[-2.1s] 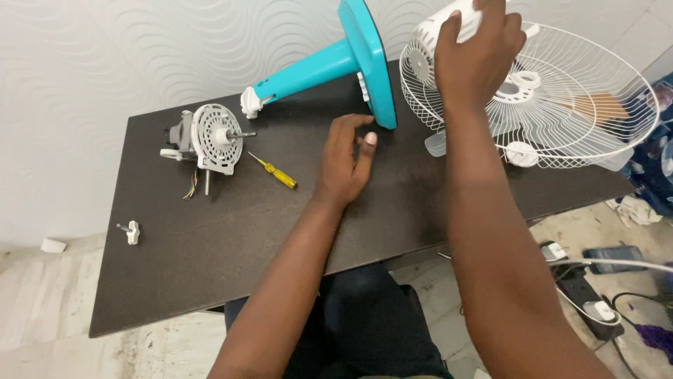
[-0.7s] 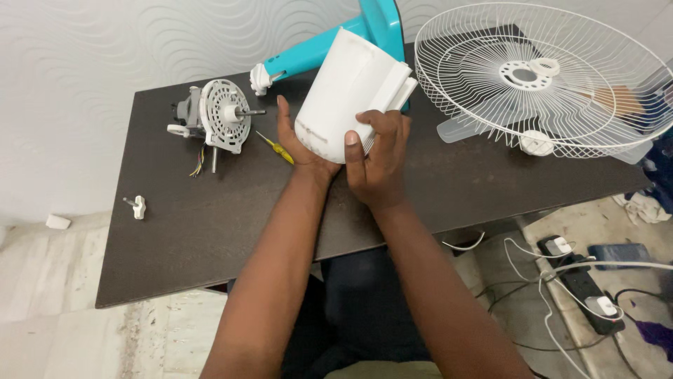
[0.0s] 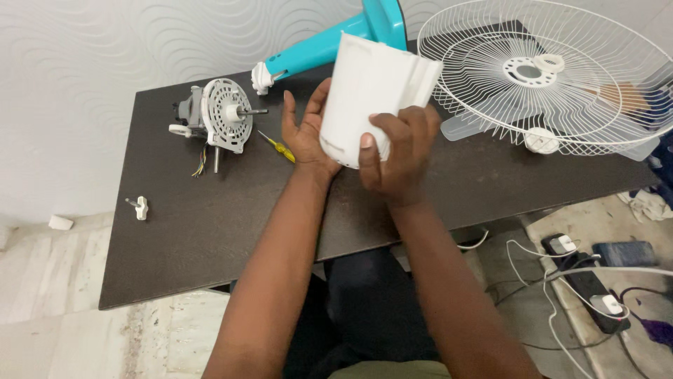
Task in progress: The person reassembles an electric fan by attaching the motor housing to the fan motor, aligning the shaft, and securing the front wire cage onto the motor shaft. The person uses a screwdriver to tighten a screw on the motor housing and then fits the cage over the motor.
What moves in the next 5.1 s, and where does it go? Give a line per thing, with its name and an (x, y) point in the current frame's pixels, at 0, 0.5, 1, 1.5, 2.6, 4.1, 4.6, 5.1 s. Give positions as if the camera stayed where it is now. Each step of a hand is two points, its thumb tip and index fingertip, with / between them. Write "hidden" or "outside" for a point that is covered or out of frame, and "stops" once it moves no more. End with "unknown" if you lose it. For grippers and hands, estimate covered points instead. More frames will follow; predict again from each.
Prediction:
white plastic motor housing: (373, 97) (497, 57) (375, 84) (334, 81) (313, 85) (129, 114) (119, 113) (107, 119)
left hand: (282, 94)/(331, 80) (291, 93)/(335, 82) (293, 88)/(343, 76) (280, 89)/(316, 76) (282, 98)/(281, 75) (78, 153)/(122, 100) (72, 154)/(118, 107) (67, 159)/(105, 117)
right hand: (367, 135)/(379, 117) (480, 95)/(500, 78) (367, 127)/(380, 107) (340, 112)/(350, 89) (338, 118)/(346, 82) (318, 117)/(323, 95) (284, 118)/(288, 99) (227, 119)/(231, 88)

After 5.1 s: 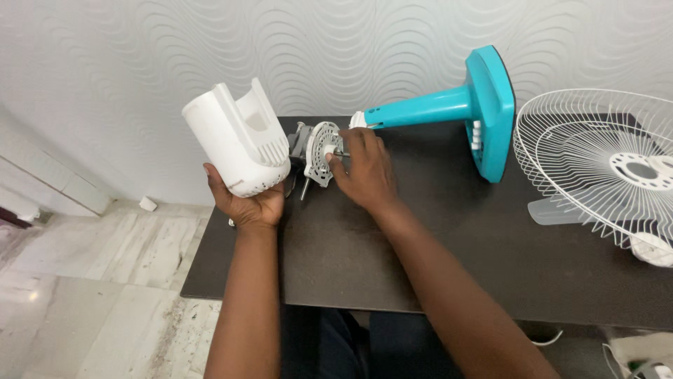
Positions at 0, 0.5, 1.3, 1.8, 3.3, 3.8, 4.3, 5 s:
white plastic motor housing: (238, 139) (246, 137) (247, 140) (243, 135) (272, 145) (279, 142) (274, 144) (291, 151)
fan motor with white vented plate and shaft: (317, 154) (318, 155) (331, 158) (340, 156) (345, 157) (348, 159) (357, 162) (369, 151)
left hand: (204, 167)/(234, 135) (217, 159)/(236, 143) (218, 159)/(236, 145) (217, 159)/(231, 149) (225, 157)/(239, 152) (228, 147)/(251, 137) (221, 148)/(245, 141) (243, 142)/(260, 137)
right hand: (330, 156)/(341, 131) (339, 156)/(345, 162) (365, 145)/(354, 148) (376, 142)/(376, 161) (371, 144)/(373, 150) (376, 151)/(373, 136) (393, 143)/(376, 138) (413, 141)/(395, 124)

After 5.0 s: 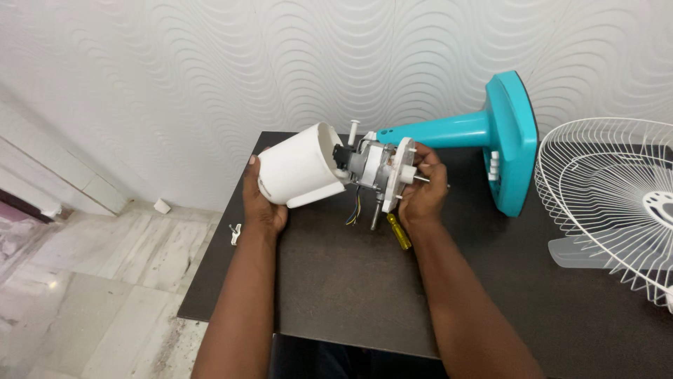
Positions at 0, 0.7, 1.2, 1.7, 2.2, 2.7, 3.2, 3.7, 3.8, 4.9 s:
white plastic motor housing: (301, 165) (305, 168) (322, 182) (327, 181) (323, 181) (317, 176) (313, 172) (312, 166) (309, 167) (302, 170)
fan motor with white vented plate and shaft: (381, 171) (379, 179) (379, 187) (378, 186) (371, 187) (356, 180) (353, 175) (356, 168) (355, 170) (348, 177)
left hand: (253, 155)/(270, 150) (257, 157)/(280, 154) (278, 159)/(292, 148) (296, 167)/(300, 151) (294, 159)/(300, 158) (279, 156)/(289, 158) (271, 155)/(284, 154) (274, 161)/(282, 146) (273, 164)/(279, 145) (259, 162)/(264, 148)
right hand: (428, 164)/(410, 145) (429, 164)/(404, 147) (423, 161)/(401, 155) (411, 161)/(397, 164) (383, 159)/(379, 169) (356, 187)/(367, 171) (351, 183)/(367, 148) (357, 178)/(364, 149) (355, 181)/(364, 150) (343, 179)/(366, 148)

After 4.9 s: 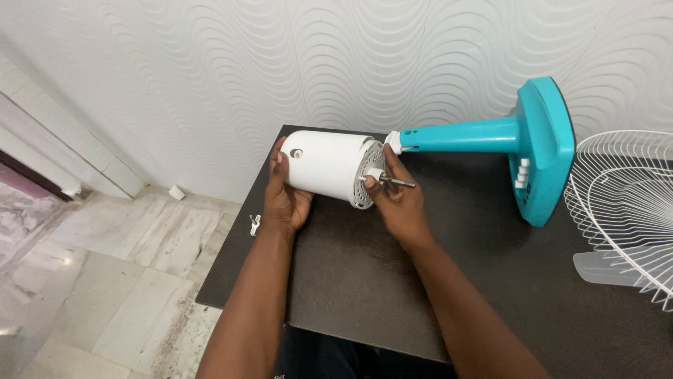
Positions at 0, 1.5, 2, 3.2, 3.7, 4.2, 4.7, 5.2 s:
white plastic motor housing: (323, 164) (331, 162) (319, 165) (334, 158) (334, 157) (334, 156) (337, 156) (340, 152)
fan motor with white vented plate and shaft: (369, 175) (372, 172) (354, 181) (363, 176) stops
left hand: (282, 154)/(287, 140) (298, 155)/(301, 140) (309, 166)/(298, 142) (380, 213)/(334, 149) (381, 210)/(332, 148) (376, 200)/(332, 144) (376, 198)/(334, 143) (381, 204)/(338, 148)
right hand: (365, 176)/(389, 147) (381, 173)/(381, 155) (356, 191)/(356, 172) (365, 185)/(367, 169) (367, 181)/(368, 170) (371, 179)/(369, 170) (379, 174)/(373, 165) (380, 173)/(377, 159)

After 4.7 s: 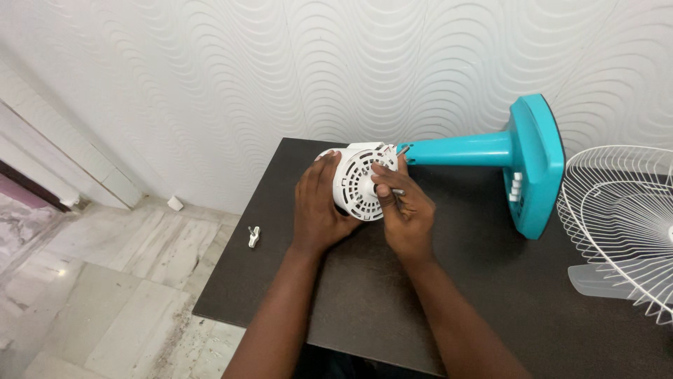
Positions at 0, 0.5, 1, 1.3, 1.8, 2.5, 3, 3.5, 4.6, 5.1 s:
right hand: (379, 184)/(373, 175) (381, 183)/(377, 169) (384, 180)/(379, 167) (375, 185)/(372, 176) (376, 184)/(374, 172) (364, 190)/(365, 180) (365, 193)/(375, 173) (358, 196)/(371, 177) (364, 195)/(378, 177) (368, 195)/(380, 179)

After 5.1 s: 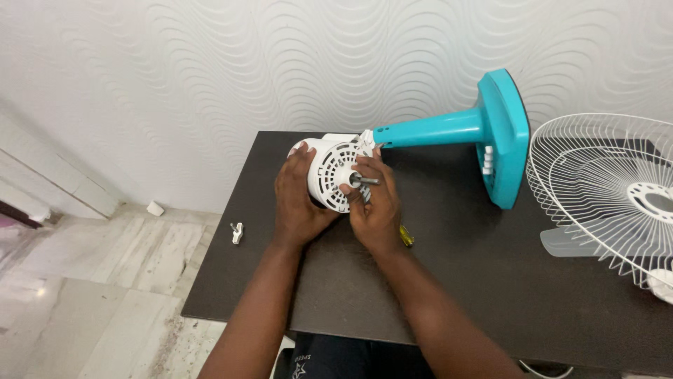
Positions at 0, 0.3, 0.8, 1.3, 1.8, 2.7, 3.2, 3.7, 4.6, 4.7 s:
white plastic motor housing: (317, 158) (317, 160) (316, 162) (318, 162) (315, 165) (318, 166) (318, 165) (313, 166) (304, 159) (303, 159)
right hand: (344, 185)/(354, 168) (344, 184)/(354, 167) (342, 189)/(352, 170) (344, 188)/(354, 169) (342, 189)/(350, 173) (364, 171)/(364, 157) (360, 170)/(359, 158) (326, 215)/(366, 147) (336, 187)/(348, 169) (336, 189)/(349, 168)

